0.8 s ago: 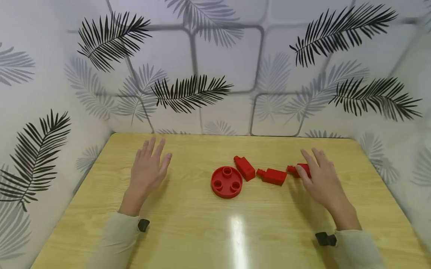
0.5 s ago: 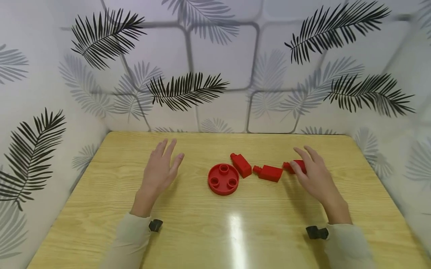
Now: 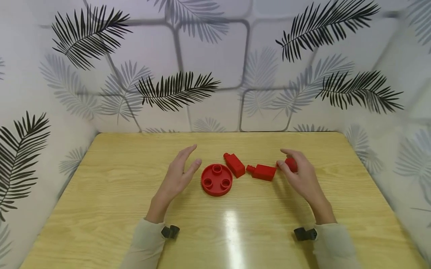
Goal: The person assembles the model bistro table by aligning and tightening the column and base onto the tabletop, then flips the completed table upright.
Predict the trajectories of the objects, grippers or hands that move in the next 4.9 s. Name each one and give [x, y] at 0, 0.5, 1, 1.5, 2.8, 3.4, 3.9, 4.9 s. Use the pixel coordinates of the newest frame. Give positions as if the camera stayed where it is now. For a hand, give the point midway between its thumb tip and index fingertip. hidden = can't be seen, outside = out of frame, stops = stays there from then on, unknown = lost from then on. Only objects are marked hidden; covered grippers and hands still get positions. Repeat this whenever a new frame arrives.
red block leg with threaded tip: [263, 173] [263, 173] [262, 172] [263, 169] [239, 180] [236, 179] [233, 179] [229, 182]
left hand: [201, 152] [213, 168] [213, 174] stops
right hand: [276, 155] [268, 161] [263, 169] [263, 166] [242, 172] [241, 170] [238, 171] [234, 175]

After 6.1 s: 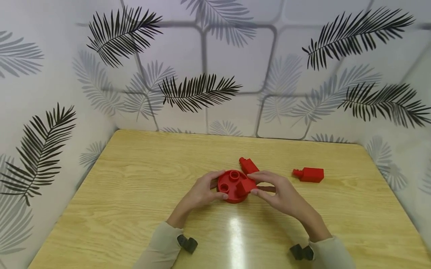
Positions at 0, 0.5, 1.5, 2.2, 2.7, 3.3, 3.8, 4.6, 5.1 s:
right hand: [249, 182] [242, 179] [239, 175] [247, 173] [249, 176] [248, 181] stops

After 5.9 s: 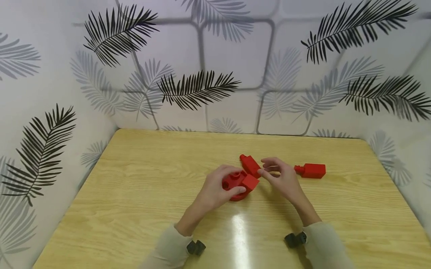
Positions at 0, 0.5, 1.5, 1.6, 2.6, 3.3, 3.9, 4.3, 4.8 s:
red block leg with threaded tip: [248, 184] [249, 183] [236, 182] [236, 182] [229, 175] stops
red block leg with threaded tip: [251, 166] [250, 164] [260, 164] [261, 164] [263, 169] [259, 173] [255, 175] stops
left hand: [242, 177] [251, 177] [237, 178] [238, 178] [230, 170] stops
right hand: [258, 164] [254, 165] [263, 161] [264, 161] [266, 162] [259, 166] [257, 170] [254, 171] [254, 172]

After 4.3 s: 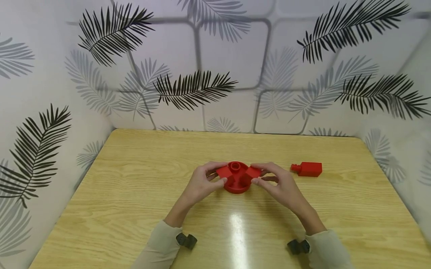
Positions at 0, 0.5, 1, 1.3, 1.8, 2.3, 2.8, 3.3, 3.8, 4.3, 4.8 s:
right hand: [251, 170] [251, 171] [252, 171] [250, 171] [243, 172] [243, 170] [242, 165] [246, 161] [248, 162] [252, 166] [252, 170]

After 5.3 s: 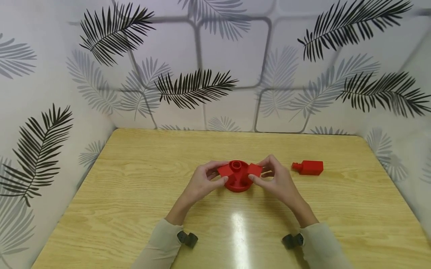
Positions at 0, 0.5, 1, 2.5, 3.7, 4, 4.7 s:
red block leg with threaded tip: [227, 173] [227, 173] [227, 173] [227, 172] [224, 173] [224, 170] [226, 164]
red block leg with threaded tip: [253, 173] [253, 173] [253, 173] [252, 173] [253, 172] [252, 175] [247, 179]
left hand: [228, 168] [230, 169] [229, 169] [231, 165] [255, 166] [254, 170] [245, 174]
right hand: [252, 169] [253, 169] [253, 169] [278, 158] [308, 162] [306, 166] [306, 162]

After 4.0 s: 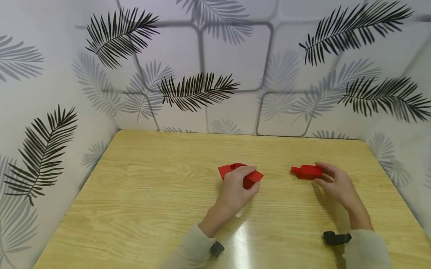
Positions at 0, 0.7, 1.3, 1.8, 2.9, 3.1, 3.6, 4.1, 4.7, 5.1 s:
red block leg with threaded tip: [226, 173] [228, 166] [229, 161] [231, 160] [240, 159] stops
red block leg with threaded tip: [253, 178] [248, 182] [241, 181] [239, 180] [233, 176] stops
red block leg with threaded tip: [308, 172] [307, 170] [301, 169] [296, 167] [270, 171] [268, 172] [266, 174] [263, 174] [259, 176] [259, 177]
left hand: [255, 172] [246, 177] [245, 179] [243, 177] [233, 171] stops
right hand: [308, 169] [307, 165] [301, 161] [299, 160] [273, 166] [271, 167] [267, 168] [265, 169] [260, 170] [260, 171]

